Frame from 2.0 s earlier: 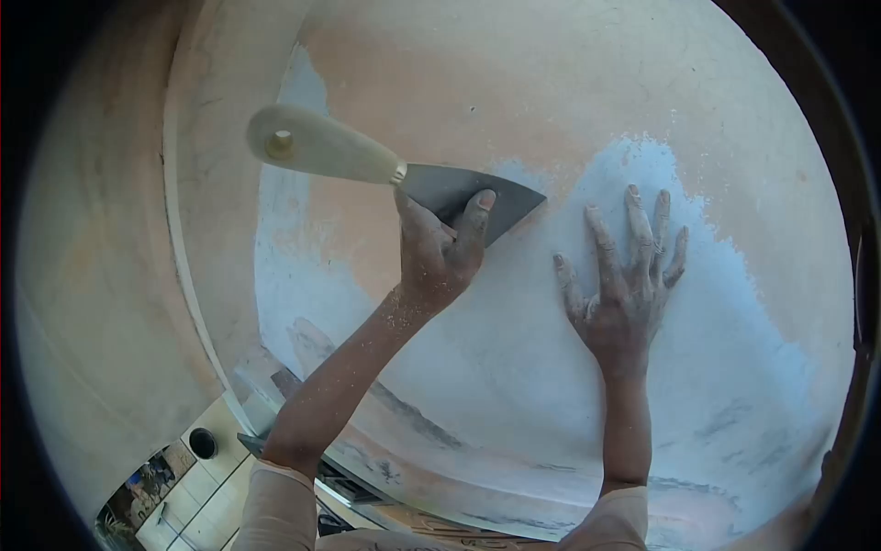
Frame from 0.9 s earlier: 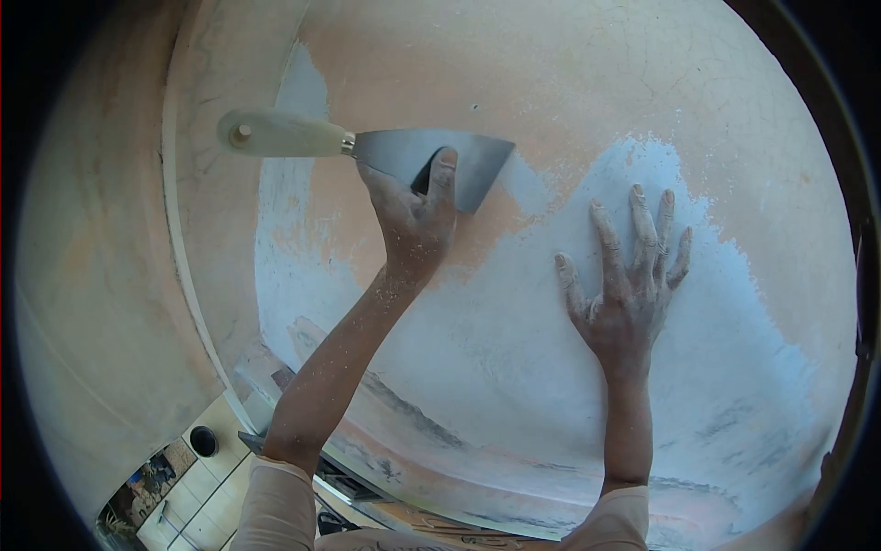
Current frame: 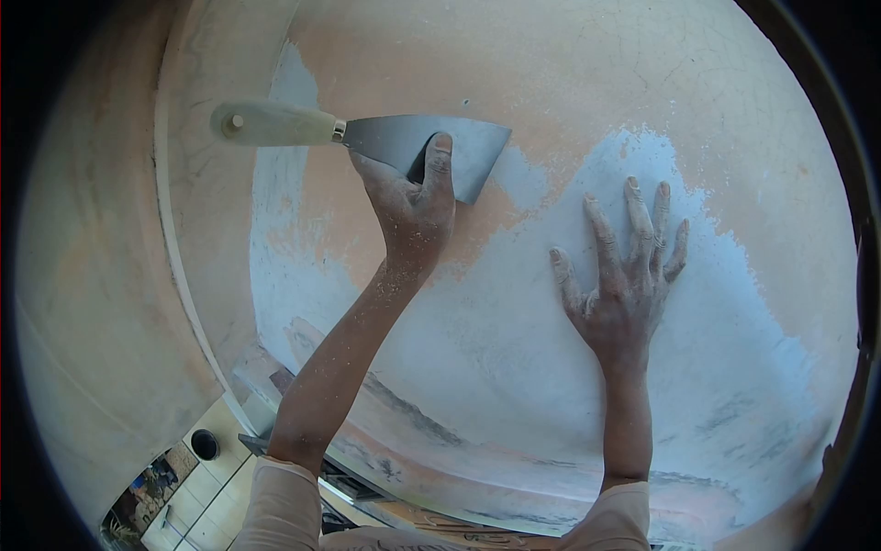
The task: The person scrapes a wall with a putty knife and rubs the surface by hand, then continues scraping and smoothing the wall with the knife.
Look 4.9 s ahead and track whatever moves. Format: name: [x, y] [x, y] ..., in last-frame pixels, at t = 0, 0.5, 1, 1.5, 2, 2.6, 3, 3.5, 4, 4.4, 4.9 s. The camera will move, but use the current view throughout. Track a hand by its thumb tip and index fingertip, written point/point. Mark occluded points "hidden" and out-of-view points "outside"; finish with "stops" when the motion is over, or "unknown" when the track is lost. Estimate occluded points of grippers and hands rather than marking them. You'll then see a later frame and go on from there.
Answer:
putty knife with cream handle: [343, 132] [350, 136] [363, 145] [417, 186] [416, 180] [342, 124] [384, 164] [379, 175] [363, 164] [390, 200] [401, 220]
left hand: [468, 154]/[385, 125] [458, 152]/[385, 126] [472, 160]/[407, 132] [510, 207]/[441, 157] [506, 199]/[440, 158] [463, 149]/[379, 121] [478, 184]/[408, 151] [477, 203]/[404, 160] [459, 185]/[388, 151] [484, 220]/[415, 179] [461, 204]/[403, 173]

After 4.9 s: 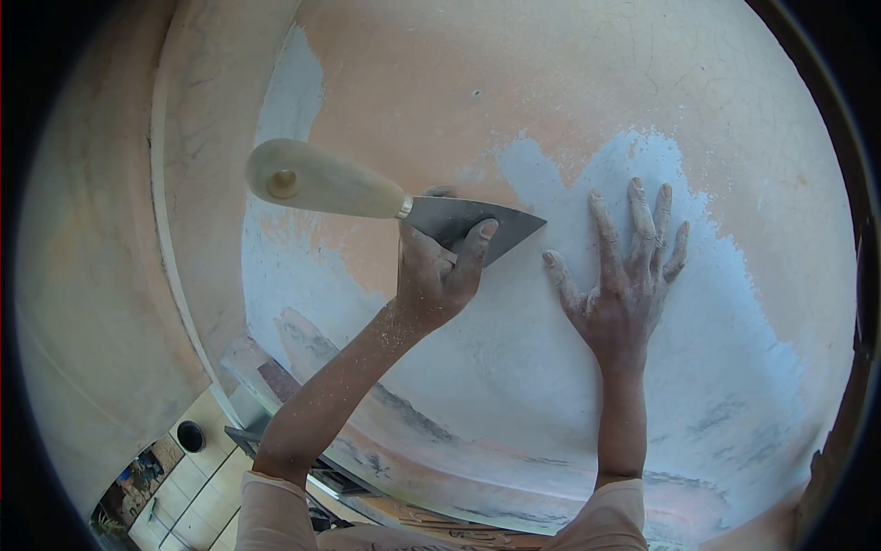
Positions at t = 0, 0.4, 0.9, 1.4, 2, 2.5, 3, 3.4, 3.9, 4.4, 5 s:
putty knife with cream handle: [406, 208] [367, 175] [394, 211] [382, 184] [335, 153] [331, 145] [325, 148] [377, 193] [366, 193] [382, 203] [348, 166]
left hand: [469, 194]/[409, 160] [467, 194]/[401, 153] [477, 213]/[420, 174] [462, 194]/[402, 156] [446, 184]/[384, 152] [438, 175]/[380, 146] [443, 182]/[380, 149] [455, 202]/[390, 165] [445, 195]/[384, 160] [458, 211]/[399, 172] [461, 200]/[405, 167]

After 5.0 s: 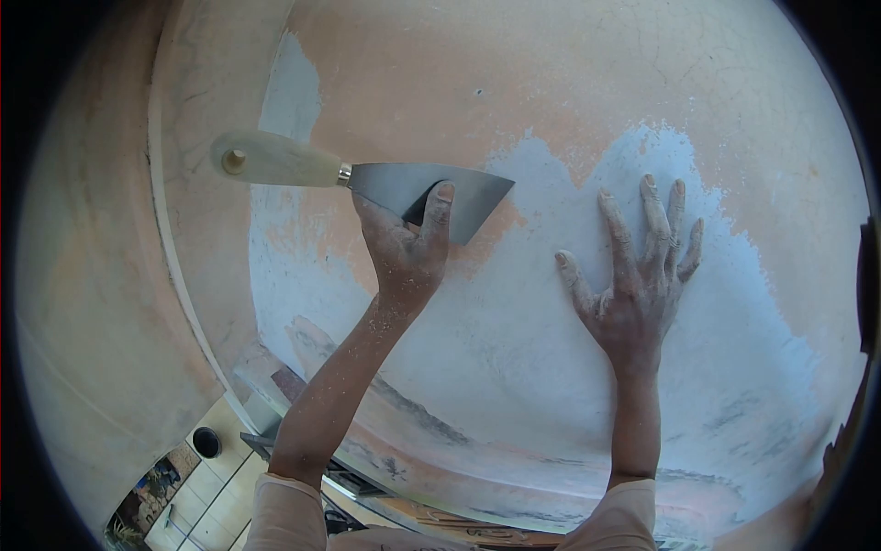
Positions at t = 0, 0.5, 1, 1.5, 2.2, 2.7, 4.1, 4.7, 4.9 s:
putty knife with cream handle: [348, 175] [369, 196] [398, 208] [408, 201] [315, 164] [338, 191] [368, 248] [308, 150] [308, 142]
left hand: [467, 205]/[408, 172] [470, 202]/[405, 174] [486, 215]/[420, 176] [493, 206]/[431, 171] [440, 188]/[378, 161] [441, 207]/[379, 180] [473, 243]/[448, 232] [410, 171]/[334, 143] [403, 163]/[332, 137]

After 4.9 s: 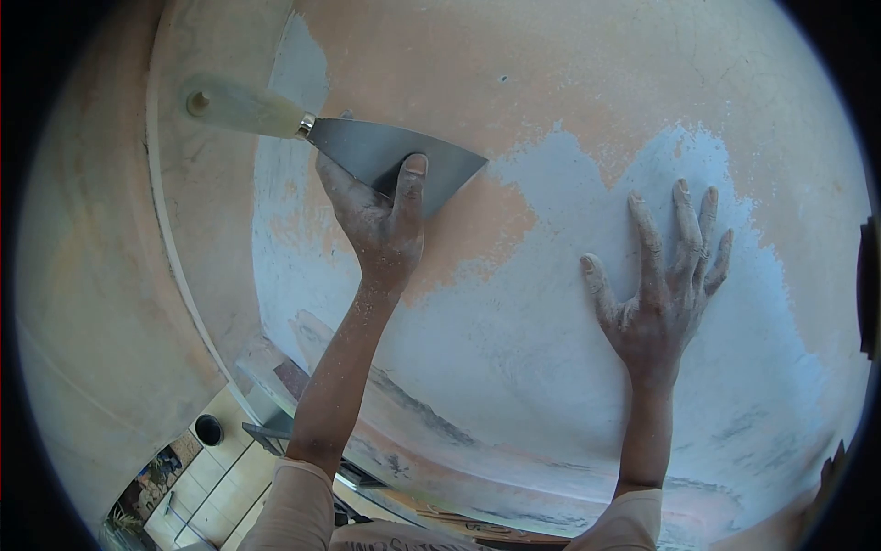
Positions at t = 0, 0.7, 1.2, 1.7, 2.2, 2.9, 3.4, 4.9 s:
putty knife with cream handle: [312, 128] [351, 173] [337, 167] [312, 170] [316, 166] [346, 172] [324, 159] [330, 178]
left hand: [418, 154]/[339, 123] [452, 196]/[369, 161] [448, 199]/[358, 167] [432, 192]/[349, 167] [442, 196]/[355, 164] [465, 212]/[382, 177] [454, 197]/[362, 160] [454, 190]/[359, 161]

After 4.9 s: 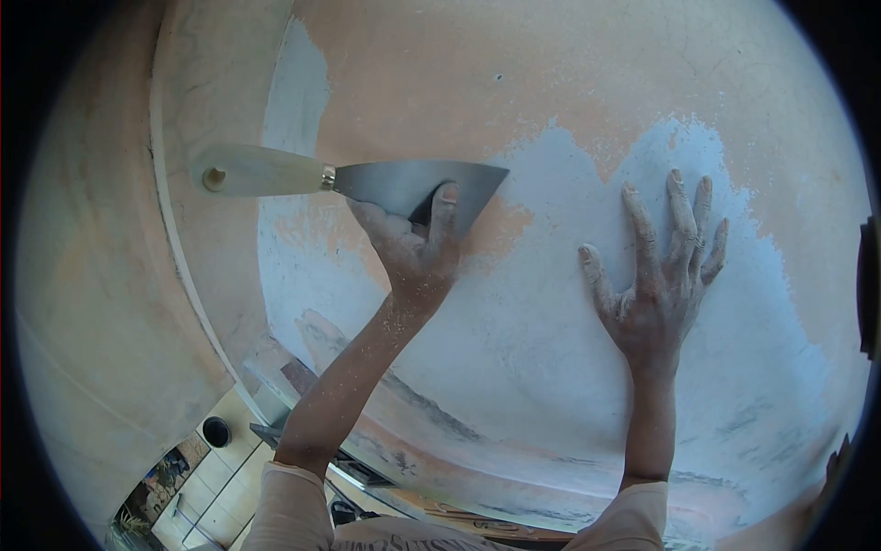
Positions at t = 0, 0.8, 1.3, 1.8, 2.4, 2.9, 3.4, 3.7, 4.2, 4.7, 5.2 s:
putty knife with cream handle: [333, 178] [377, 228] [387, 230] [383, 226] [308, 171] [320, 182] [337, 203] [331, 196] [354, 222] [367, 226] [381, 231]
left hand: [453, 186]/[361, 161] [467, 228]/[385, 191] [481, 233]/[398, 193] [473, 230]/[392, 189] [437, 206]/[361, 176] [438, 205]/[354, 173] [451, 230]/[376, 192] [450, 220]/[375, 187] [457, 223]/[382, 193] [466, 228]/[385, 190] [470, 224]/[380, 183]

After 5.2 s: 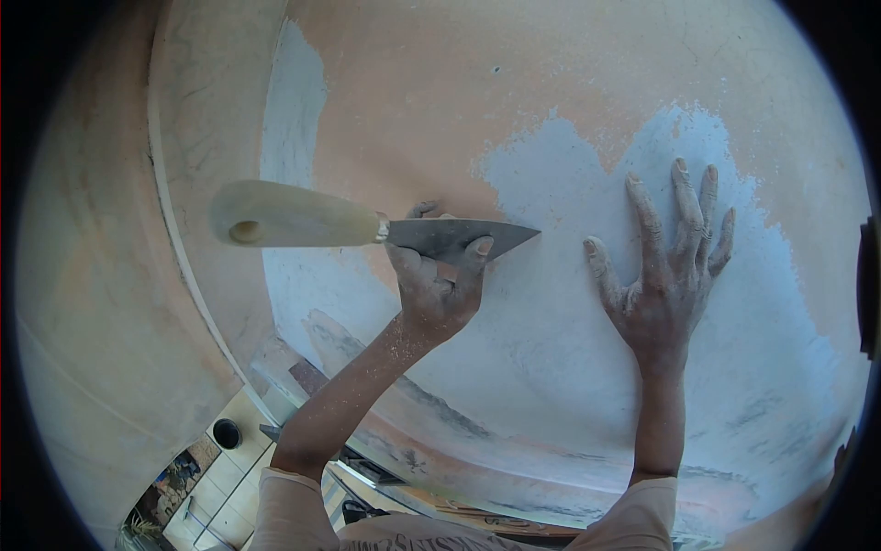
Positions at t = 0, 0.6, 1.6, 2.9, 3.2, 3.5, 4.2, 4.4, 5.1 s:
putty knife with cream handle: [383, 230] [371, 229] [363, 207] [387, 207] [431, 220] [419, 217] [384, 193] [364, 189] [354, 175]
left hand: [472, 220]/[381, 182] [474, 225]/[384, 189] [486, 221]/[400, 187] [509, 238]/[429, 190] [504, 228]/[438, 195] [492, 219]/[425, 183] [474, 197]/[385, 160] [461, 192]/[378, 161] [458, 189]/[379, 156]

